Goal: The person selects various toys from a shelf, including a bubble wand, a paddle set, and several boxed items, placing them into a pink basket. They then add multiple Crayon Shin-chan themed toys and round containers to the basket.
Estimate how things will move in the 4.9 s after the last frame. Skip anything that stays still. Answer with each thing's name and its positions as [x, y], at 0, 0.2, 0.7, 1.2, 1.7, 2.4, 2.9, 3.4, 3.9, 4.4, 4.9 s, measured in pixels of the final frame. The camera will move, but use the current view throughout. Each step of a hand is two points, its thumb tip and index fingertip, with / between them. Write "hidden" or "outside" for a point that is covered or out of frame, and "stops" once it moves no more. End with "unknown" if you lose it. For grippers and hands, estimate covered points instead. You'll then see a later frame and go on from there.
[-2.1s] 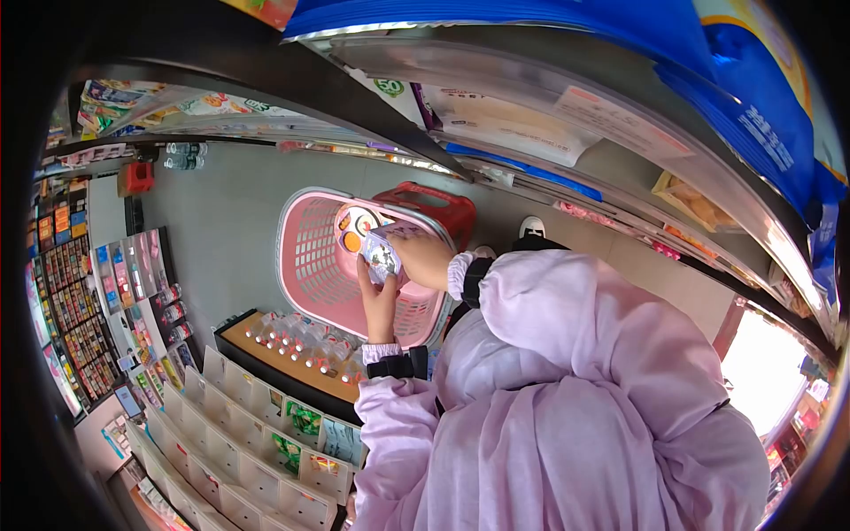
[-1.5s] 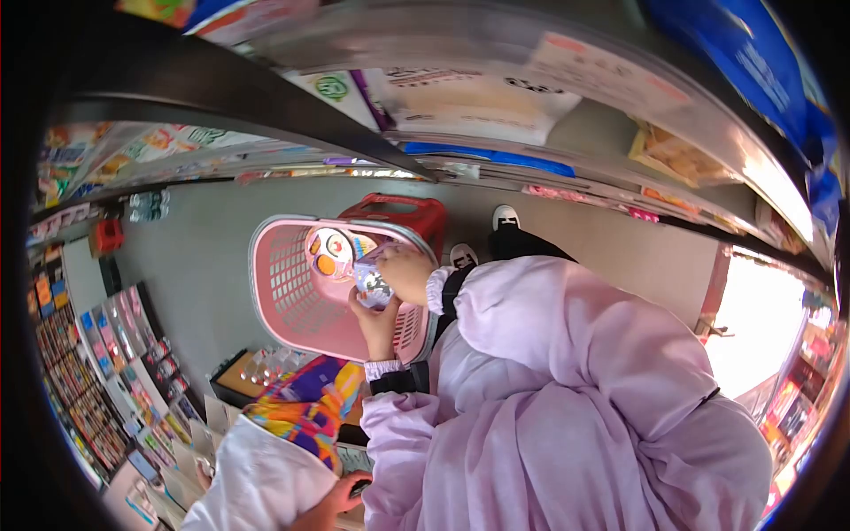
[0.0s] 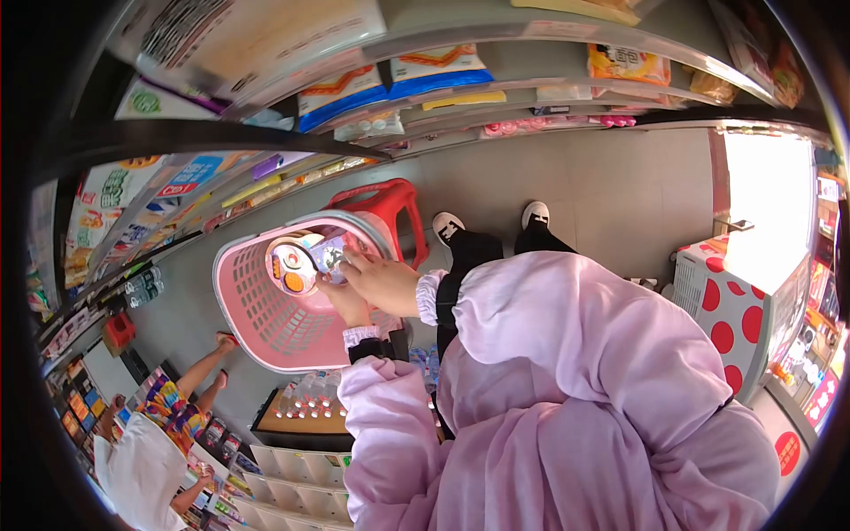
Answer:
purple cartoon toy box: [331, 256] [337, 264] [356, 270] stops
pink Tom and Jerry toy box: hidden hidden hidden hidden [509, 99] [509, 99] [506, 101] [531, 125] [537, 185] [509, 214] [319, 328]
left hand: [359, 268]/[317, 268] [369, 269]/[322, 278] [434, 256]/[412, 242] [544, 178]/[543, 171] [524, 153]/[516, 144] [452, 86]/[437, 80] [455, 93]/[455, 88] [500, 138]/[492, 128] [518, 209]/[510, 200] [503, 251]/[485, 234] [334, 368]/[306, 358]
right hand: [366, 289]/[348, 264] [422, 280]/[399, 258] [563, 246]/[551, 221] [595, 191]/[590, 173] [565, 185]/[567, 174] [511, 134]/[513, 115] [494, 113]/[500, 94] [525, 145]/[536, 123] [549, 215]/[550, 185] [561, 261]/[544, 221] [398, 365]/[355, 337]

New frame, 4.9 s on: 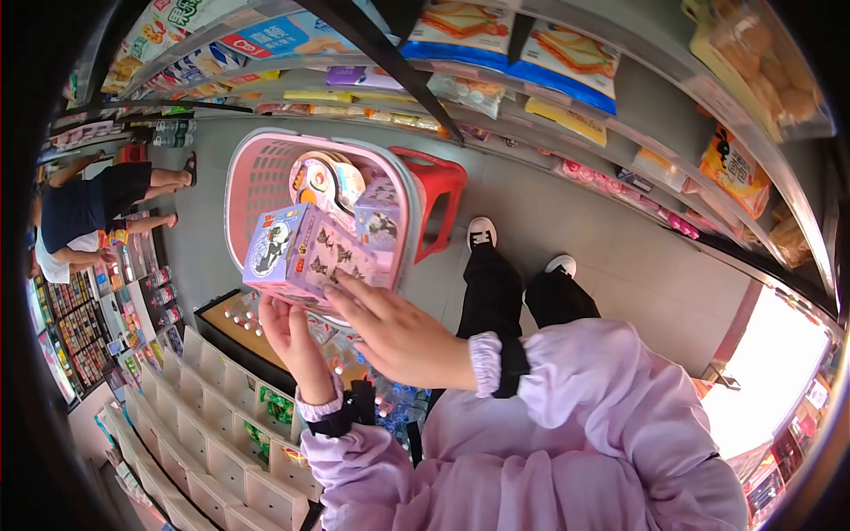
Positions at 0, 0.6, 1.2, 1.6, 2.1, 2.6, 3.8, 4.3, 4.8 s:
pink Tom and Jerry toy box: [305, 256] [330, 188] [341, 193] stops
black weapon model box: [641, 181] [641, 181] [641, 181] [641, 181] [641, 181] [640, 184] [617, 250] [489, 208] [283, 193]
left hand: [298, 306]/[276, 280] [318, 214]/[313, 196] [372, 207]/[363, 175] [590, 272]/[600, 256] [598, 226]/[595, 222] [621, 175]/[619, 171] [579, 267]/[574, 258] [464, 278]/[454, 253] [273, 251]/[276, 241]
right hand: [366, 342]/[338, 288] [322, 237]/[336, 201] [417, 271]/[406, 250] [612, 276]/[609, 263] [642, 261]/[638, 255] [651, 205]/[658, 191] [614, 297]/[620, 289] [548, 288]/[559, 257] [314, 234]/[319, 200]

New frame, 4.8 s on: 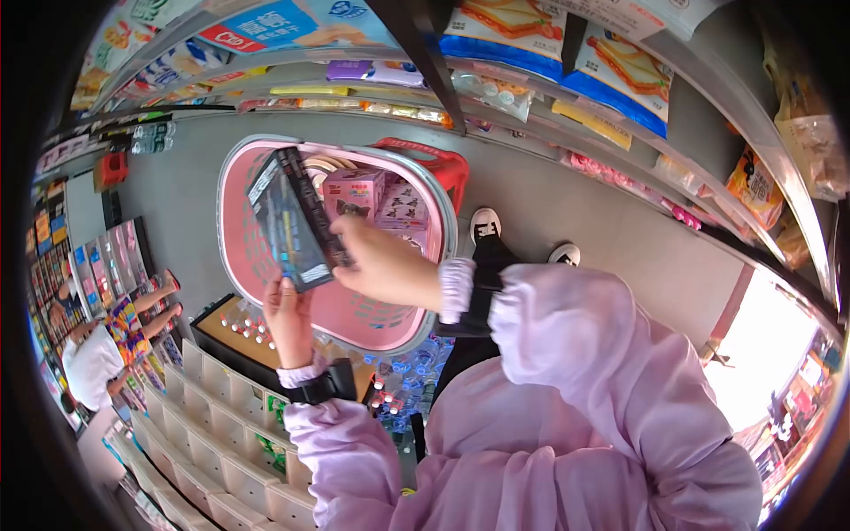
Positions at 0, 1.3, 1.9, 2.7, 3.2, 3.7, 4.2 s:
black weapon model box: [295, 220] [319, 185] stops
black weapon model box: hidden hidden hidden [675, 184] [664, 178] [675, 236] [661, 277]
left hand: [285, 281]/[286, 267] [553, 260]/[565, 239] [641, 255]/[640, 247] [645, 162]/[635, 148] [639, 157]/[636, 150] [639, 234]/[637, 233] [613, 291]/[610, 277]
right hand: [340, 269]/[341, 228] [609, 275]/[603, 267] [655, 274]/[651, 269] [666, 211]/[673, 194] [660, 183]/[665, 174] [660, 252]/[661, 248] [651, 316]/[651, 303]

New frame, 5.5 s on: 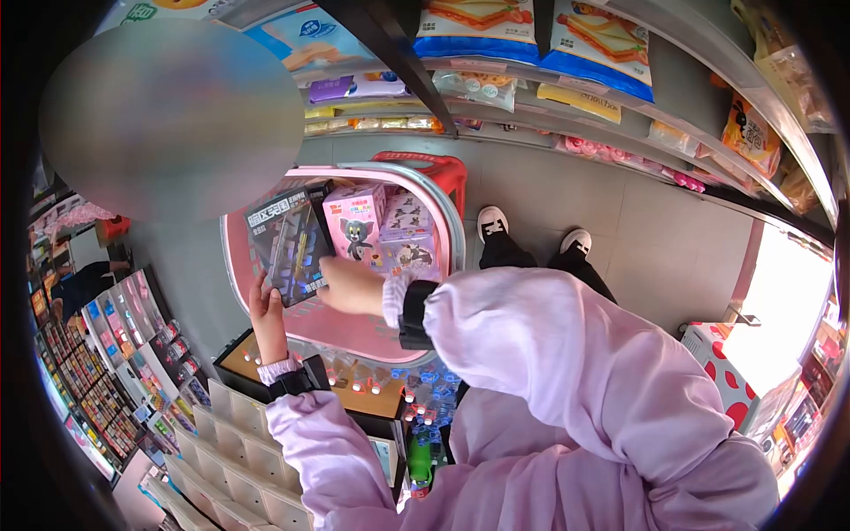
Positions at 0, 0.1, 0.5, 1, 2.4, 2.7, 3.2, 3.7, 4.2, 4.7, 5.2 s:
black weapon model box: [288, 247] [289, 241] [299, 225] [306, 229] stops
left hand: [275, 291]/[263, 270] [276, 282]/[266, 263] [286, 258]/[275, 241] [510, 191]/[516, 166] [703, 202]/[700, 190] [699, 190]/[704, 166] [709, 182]/[709, 162] [711, 180]/[711, 164] [713, 179]/[714, 166] [702, 177]/[701, 164] [719, 184]/[717, 172]
right hand: [322, 292]/[332, 279] [320, 297]/[324, 279] [344, 288]/[343, 270] [573, 241]/[561, 227] [707, 232]/[704, 226] [711, 220]/[710, 215] [721, 198]/[722, 195] [720, 196]/[723, 189] [713, 192]/[714, 186] [702, 184]/[702, 183] [699, 187]/[700, 179]

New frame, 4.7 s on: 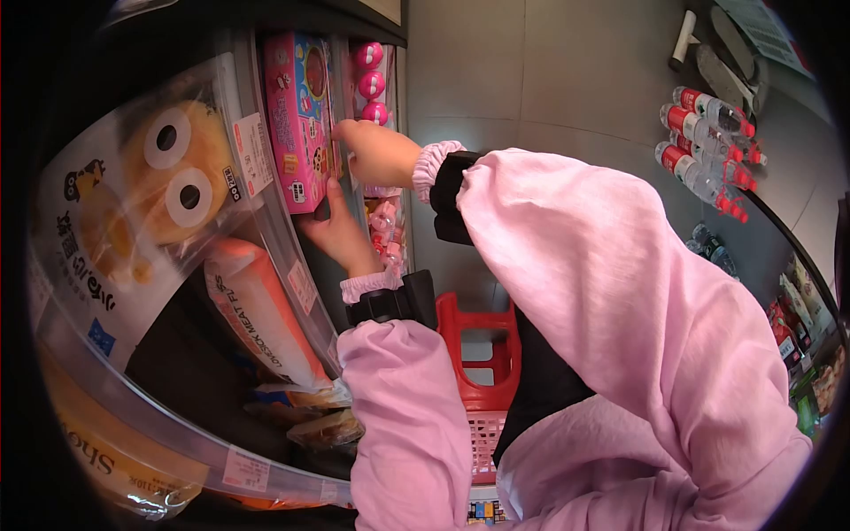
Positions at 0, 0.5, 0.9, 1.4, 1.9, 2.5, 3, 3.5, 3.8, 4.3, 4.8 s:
pink and blue Crayon Shin-chan box: [300, 122] [300, 121] [301, 127] [312, 133] [318, 157] [486, 280] [554, 414] [510, 450] [492, 470] outside [482, 505]
left hand: [330, 180]/[308, 184] [312, 188]/[292, 192] [332, 201]/[306, 197] [359, 197]/[332, 196] [362, 233]/[332, 237] [508, 338]/[472, 319] [530, 437]/[518, 407] [508, 455]/[506, 428] [492, 470]/[489, 451] [470, 516]/[460, 507] [489, 488]/[478, 483]
right hand: [347, 163]/[344, 138] [356, 163]/[339, 138] [344, 165]/[334, 135] [350, 156]/[336, 147] [347, 185]/[337, 182] [559, 245]/[540, 221] [603, 305]/[582, 280] [510, 410]/[505, 380] [488, 450]/[487, 425] outside/[455, 523] [487, 508]/[469, 503]

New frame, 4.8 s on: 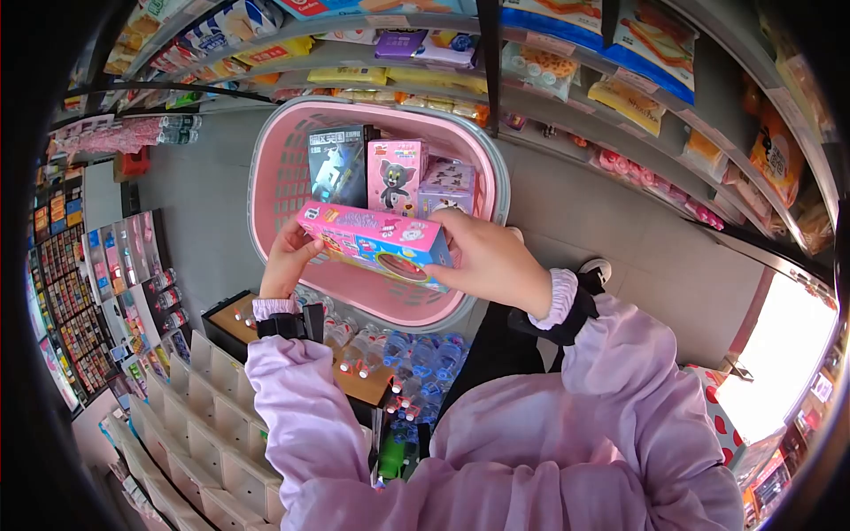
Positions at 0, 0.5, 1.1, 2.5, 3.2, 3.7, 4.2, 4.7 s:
left hand: [323, 242]/[318, 211] [340, 255]/[339, 233] [351, 250]/[354, 227] [669, 237]/[667, 216] [730, 246]/[733, 228] [734, 221]/[746, 211] [732, 209]/[734, 195] [735, 221]/[741, 209]
right hand: [436, 270]/[440, 214] [422, 271]/[418, 250] [420, 279]/[420, 260] [700, 298]/[697, 290] [737, 285]/[738, 278] [736, 248]/[746, 240] [737, 232]/[747, 225] [736, 241]/[748, 236]

